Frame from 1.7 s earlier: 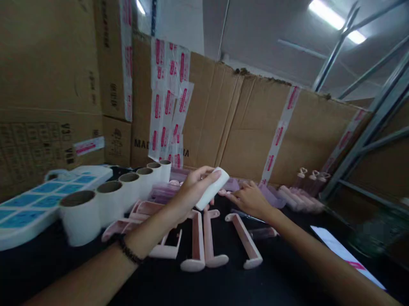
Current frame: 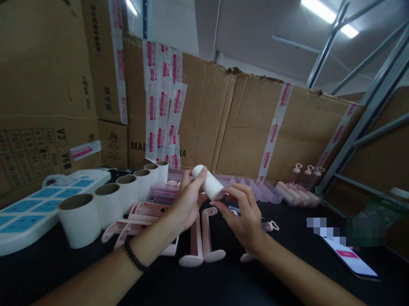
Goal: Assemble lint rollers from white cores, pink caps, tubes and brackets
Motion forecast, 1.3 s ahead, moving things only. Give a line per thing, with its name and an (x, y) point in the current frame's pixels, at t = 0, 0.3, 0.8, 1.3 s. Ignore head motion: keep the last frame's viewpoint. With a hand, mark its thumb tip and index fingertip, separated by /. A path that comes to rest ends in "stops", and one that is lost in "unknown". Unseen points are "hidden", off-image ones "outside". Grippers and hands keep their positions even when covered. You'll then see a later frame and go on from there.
white roller core: (208, 183) (206, 181) (192, 173) (194, 174)
round pink end cap: (219, 195) (217, 200) (232, 179) (228, 190)
left hand: (206, 169)/(201, 173) (203, 167)/(200, 171) (188, 160)/(181, 165) (190, 160)/(185, 165)
right hand: (216, 201)/(222, 191) (215, 200)/(224, 203) (230, 179)/(233, 178) (226, 195)/(226, 189)

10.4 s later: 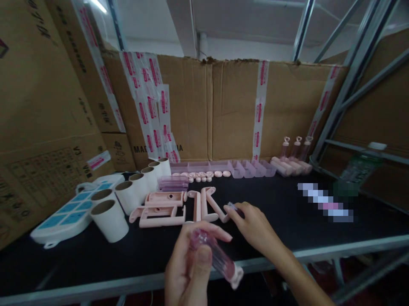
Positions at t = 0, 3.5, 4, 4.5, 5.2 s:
clear purple handle tube: (214, 253) hidden hidden (199, 231) (201, 186)
pink hanging loop cap: (236, 276) (211, 177) hidden hidden hidden
small clear-handled screwdriver: (235, 209) (252, 202) stops
right hand: (229, 206)/(231, 218) (210, 167)/(211, 163) (207, 207)/(202, 204) (216, 220)/(214, 212) (210, 186)/(212, 183)

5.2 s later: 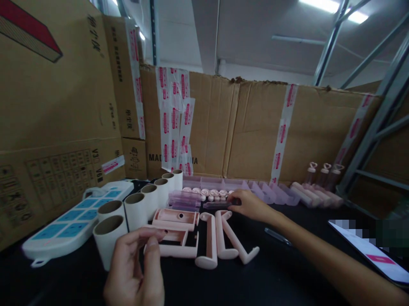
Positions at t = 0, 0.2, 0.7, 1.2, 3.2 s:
right hand: (227, 206)/(229, 203) (227, 208)/(228, 205) (227, 212)/(225, 209) (226, 211)/(224, 209) (303, 191)/(307, 188)

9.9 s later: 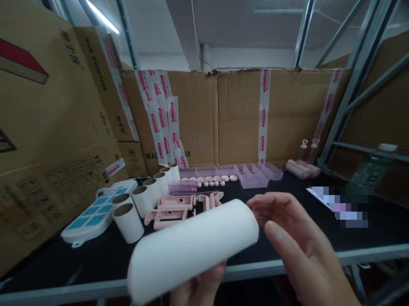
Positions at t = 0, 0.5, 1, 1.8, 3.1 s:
assembled pink lint roller: (195, 251) (232, 238) (248, 260) outside (260, 281)
right hand: (260, 225)/(254, 213) (256, 252)/(266, 223) (259, 278)/(270, 253) outside (268, 287)/(272, 255)

